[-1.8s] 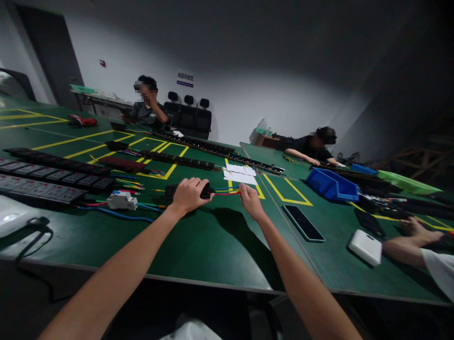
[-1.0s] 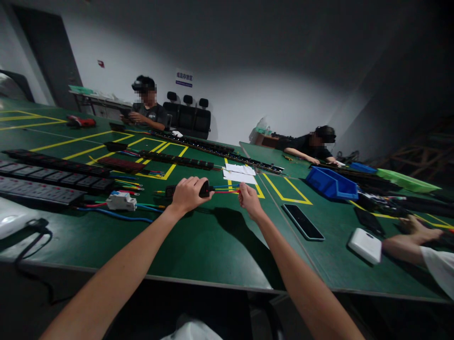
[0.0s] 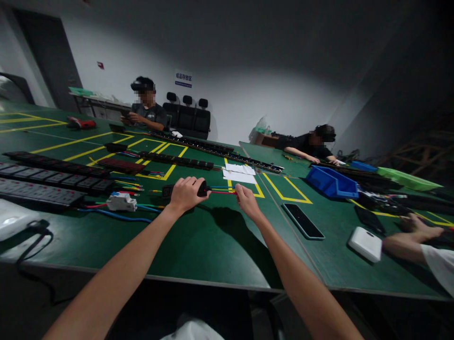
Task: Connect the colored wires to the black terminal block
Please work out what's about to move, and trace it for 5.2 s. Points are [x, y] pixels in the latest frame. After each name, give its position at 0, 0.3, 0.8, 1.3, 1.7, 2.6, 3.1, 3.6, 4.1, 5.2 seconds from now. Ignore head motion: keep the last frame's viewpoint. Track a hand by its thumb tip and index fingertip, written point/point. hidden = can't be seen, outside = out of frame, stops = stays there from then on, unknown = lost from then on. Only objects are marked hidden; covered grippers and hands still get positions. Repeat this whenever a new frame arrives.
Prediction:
right hand: [237, 184]/[237, 197] [238, 184]/[239, 196] [240, 184]/[240, 195] [247, 180]/[241, 194] [246, 180]/[242, 193] stops

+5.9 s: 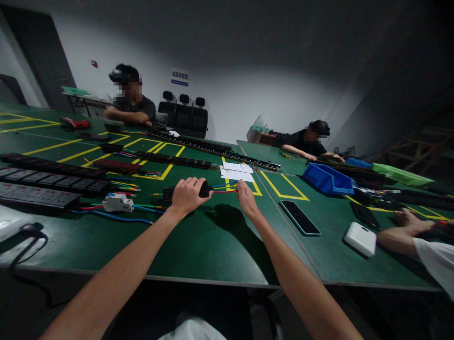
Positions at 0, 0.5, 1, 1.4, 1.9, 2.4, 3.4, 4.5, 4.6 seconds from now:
left hand: [211, 191]/[204, 183] [211, 192]/[205, 184] [211, 192]/[205, 183] [211, 191]/[205, 183] [211, 192]/[205, 183] [208, 201]/[201, 192] stops

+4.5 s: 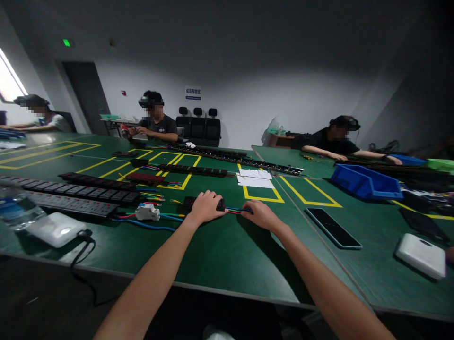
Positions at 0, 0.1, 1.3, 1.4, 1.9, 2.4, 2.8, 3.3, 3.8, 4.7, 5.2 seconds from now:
left hand: [229, 211]/[221, 201] [229, 211]/[221, 200] [229, 211]/[221, 200] [229, 211]/[221, 201] [228, 211]/[221, 200] [229, 211]/[221, 201] [228, 211]/[221, 201] [228, 210]/[221, 201] [228, 211]/[221, 201] [227, 202]/[221, 193] [228, 198]/[222, 186]
right hand: [243, 213]/[243, 212] [243, 213]/[243, 211] [242, 213]/[243, 211] [242, 213]/[243, 211] [242, 213]/[243, 212] [242, 213]/[244, 212] [242, 213]/[243, 211] [243, 213]/[244, 212] [242, 213]/[244, 212] [249, 195]/[251, 202] [253, 191]/[253, 195]

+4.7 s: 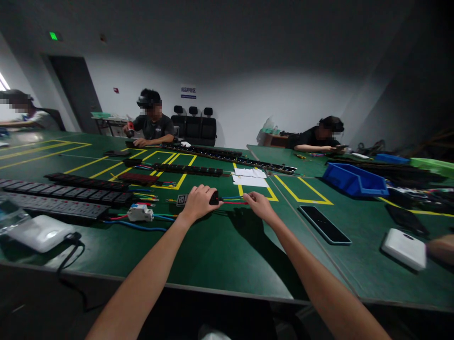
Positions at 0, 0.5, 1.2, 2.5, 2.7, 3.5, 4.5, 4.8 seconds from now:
left hand: [222, 202]/[216, 193] [222, 198]/[217, 186] [219, 196]/[214, 185] stops
right hand: [243, 195]/[245, 201] [247, 190]/[247, 194] [247, 192]/[249, 195] [245, 191]/[244, 194] [246, 190]/[244, 194] [246, 189]/[247, 194] [250, 187]/[249, 187] [248, 188]/[247, 188]

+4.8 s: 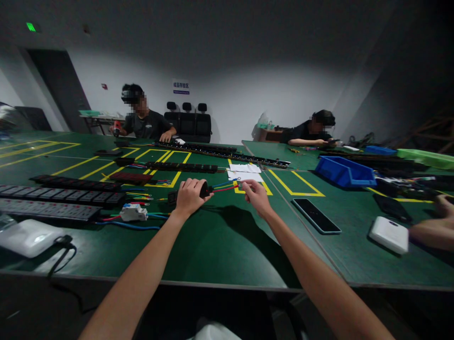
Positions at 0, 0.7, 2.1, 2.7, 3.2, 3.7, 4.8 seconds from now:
black terminal block with colored wires: [199, 193] [200, 194] [207, 196] [204, 196] [207, 198] [207, 197] [201, 196]
left hand: [211, 194]/[206, 182] [213, 196]/[209, 184] [218, 203]/[217, 188] [216, 200]/[213, 186] [219, 203]/[217, 189] [219, 203]/[217, 188] [213, 198]/[209, 185]
right hand: [242, 184]/[241, 184] [241, 184]/[244, 199] [243, 183]/[243, 195] [243, 183]/[239, 192] [243, 182]/[242, 193] [243, 183]/[238, 190] [235, 203]/[232, 182]

